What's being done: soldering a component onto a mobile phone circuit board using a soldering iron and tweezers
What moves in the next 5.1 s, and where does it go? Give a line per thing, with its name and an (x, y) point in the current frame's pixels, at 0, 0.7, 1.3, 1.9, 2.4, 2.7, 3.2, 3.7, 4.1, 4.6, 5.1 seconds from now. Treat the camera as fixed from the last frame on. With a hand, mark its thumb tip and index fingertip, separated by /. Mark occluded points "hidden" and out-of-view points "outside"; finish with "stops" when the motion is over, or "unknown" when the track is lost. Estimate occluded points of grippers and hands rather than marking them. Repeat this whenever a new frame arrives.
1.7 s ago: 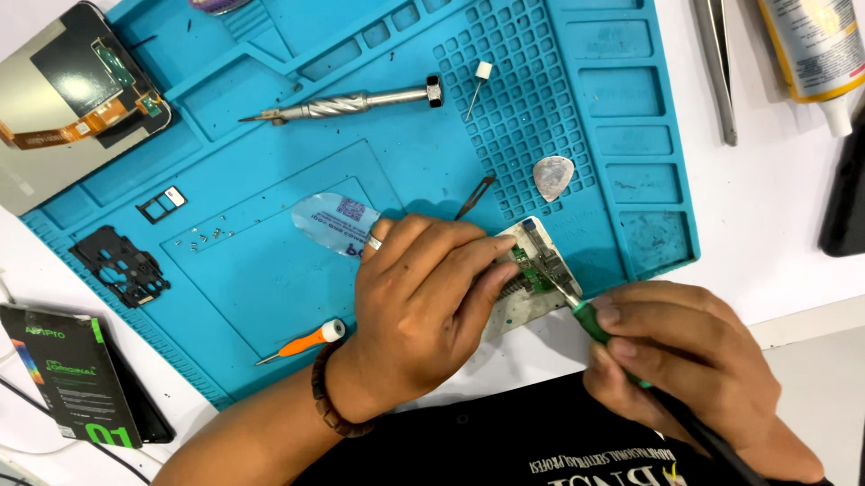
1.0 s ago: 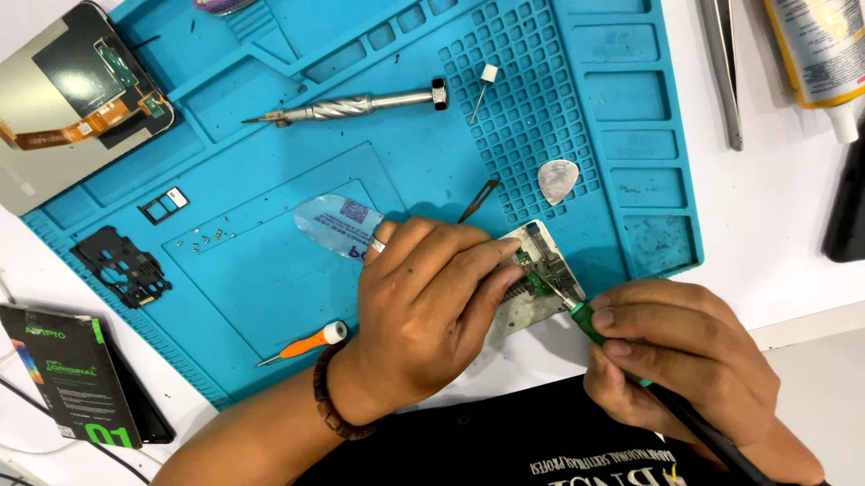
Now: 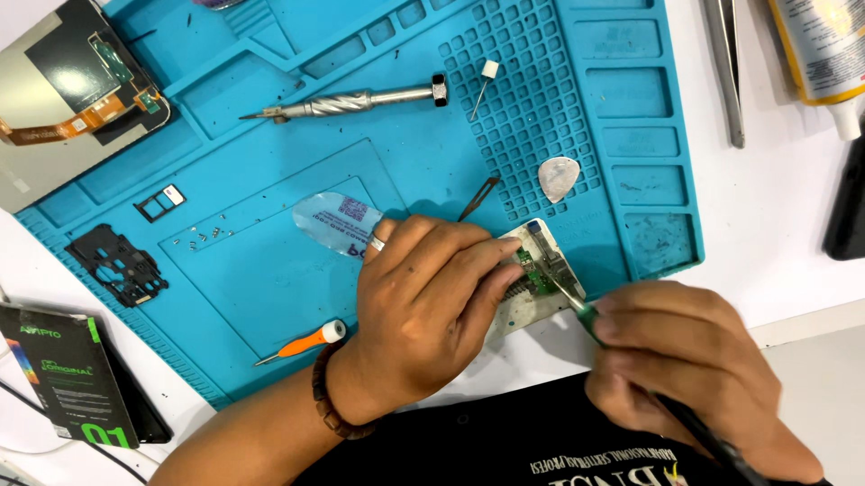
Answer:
soldering iron with green grip and black handle: (643, 383) (656, 373) (645, 378) (654, 389) (649, 381) (648, 383) (663, 375) (658, 371) (653, 378) (659, 378) (662, 376)
right hand: (601, 343)/(626, 360) (606, 348)/(628, 350) (594, 345)/(615, 348) (602, 353)/(629, 368) (600, 350)/(621, 355) (601, 350)/(618, 356) (613, 351)/(646, 356) (607, 348)/(642, 352) (602, 350)/(631, 358) (606, 352)/(640, 362) (612, 349)/(647, 359)

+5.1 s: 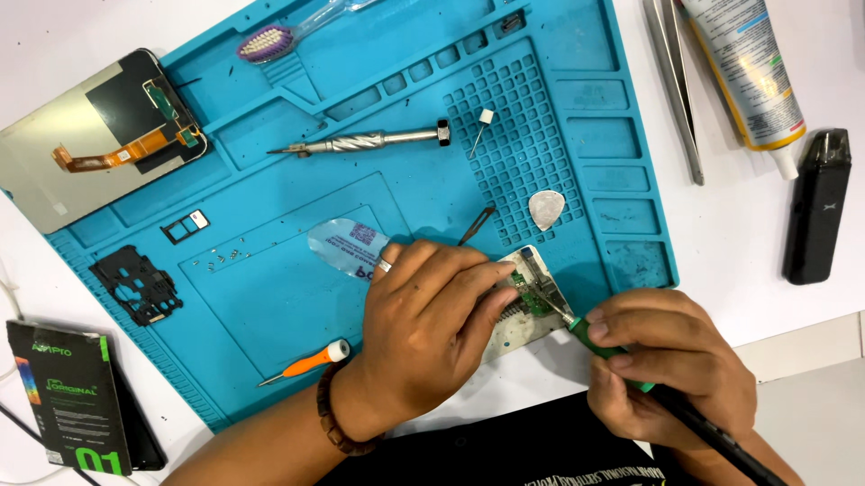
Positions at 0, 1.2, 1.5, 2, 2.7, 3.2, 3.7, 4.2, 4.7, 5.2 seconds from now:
right hand: (597, 360)/(628, 368) (593, 362)/(625, 367) (589, 359)/(620, 368) (592, 363)/(625, 368) (587, 359)/(615, 370) (593, 364)/(622, 370) (583, 358)/(609, 370) (592, 367)/(620, 376) (584, 361)/(610, 373) (593, 367)/(624, 373)

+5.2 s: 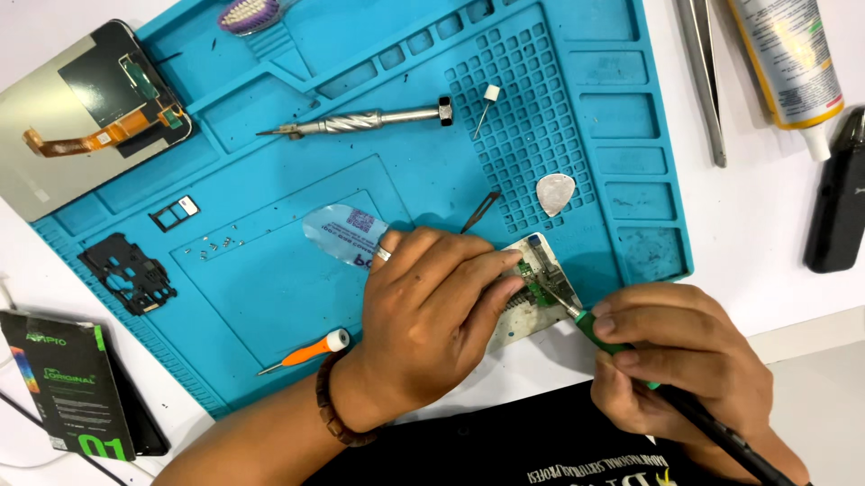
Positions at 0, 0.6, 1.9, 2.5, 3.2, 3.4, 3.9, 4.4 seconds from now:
right hand: (601, 361)/(634, 369) (589, 354)/(617, 370) (612, 363)/(644, 362) (594, 354)/(621, 361) (601, 361)/(627, 373) (599, 357)/(621, 366) (606, 359)/(629, 381) (593, 355)/(615, 367)

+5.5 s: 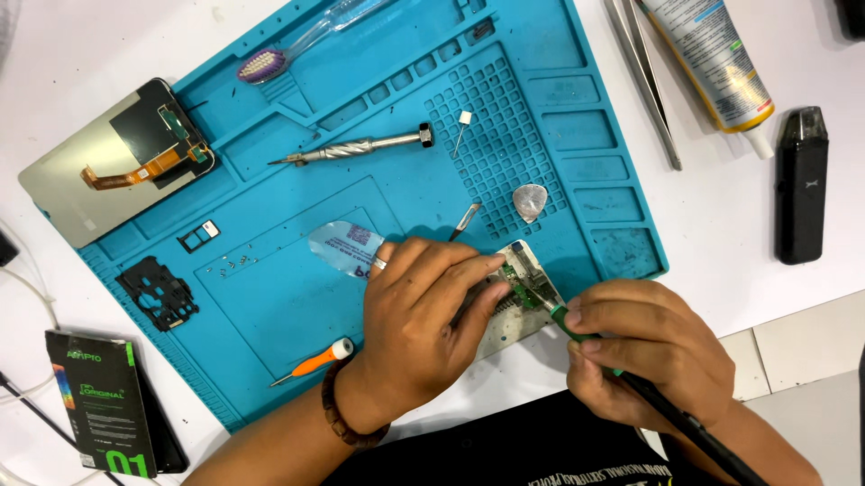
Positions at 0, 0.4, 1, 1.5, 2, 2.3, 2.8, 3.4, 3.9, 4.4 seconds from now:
right hand: (571, 342)/(592, 348) (576, 342)/(599, 354) (572, 343)/(593, 349) (576, 345)/(599, 351) (582, 347)/(603, 353) (581, 346)/(601, 352) (575, 340)/(595, 356) (572, 342)/(593, 352) (588, 350)/(612, 358) (574, 345)/(596, 352)

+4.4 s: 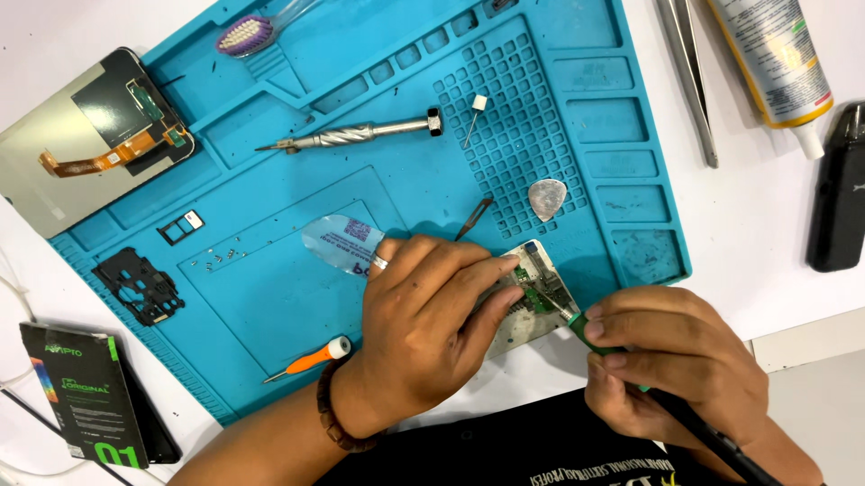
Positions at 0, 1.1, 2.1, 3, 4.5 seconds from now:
soldering iron with green grip and black handle: (641, 386) (644, 387) (648, 388) (651, 381) (655, 376)
right hand: (594, 360)/(617, 368) (598, 354)/(618, 371) (603, 363)/(626, 371) (600, 357)/(624, 367) (605, 352)/(633, 359)

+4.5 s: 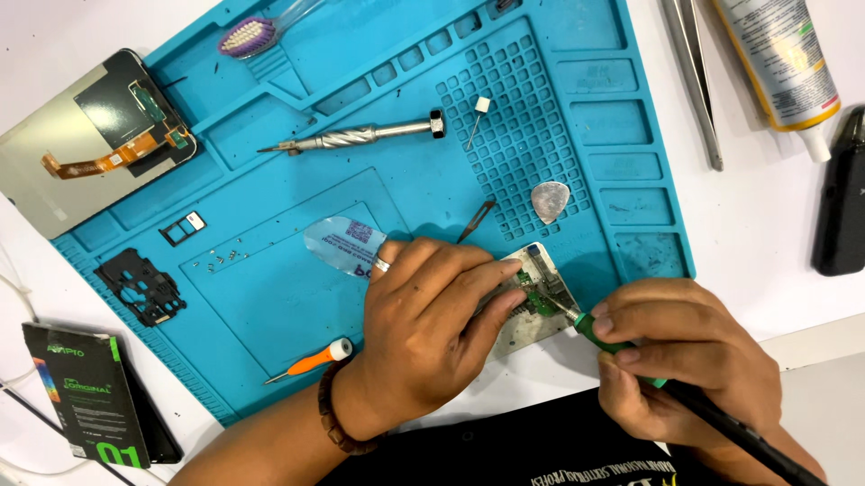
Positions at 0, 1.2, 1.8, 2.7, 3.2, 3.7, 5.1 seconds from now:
soldering iron with green grip and black handle: (655, 378) (655, 378) (681, 374) (712, 311) (682, 331) (675, 334) (669, 349)
right hand: (605, 353)/(634, 361) (604, 354)/(636, 363) (627, 344)/(656, 349) (653, 327)/(680, 287) (625, 316)/(647, 303) (614, 313)/(641, 308) (613, 324)/(641, 320)

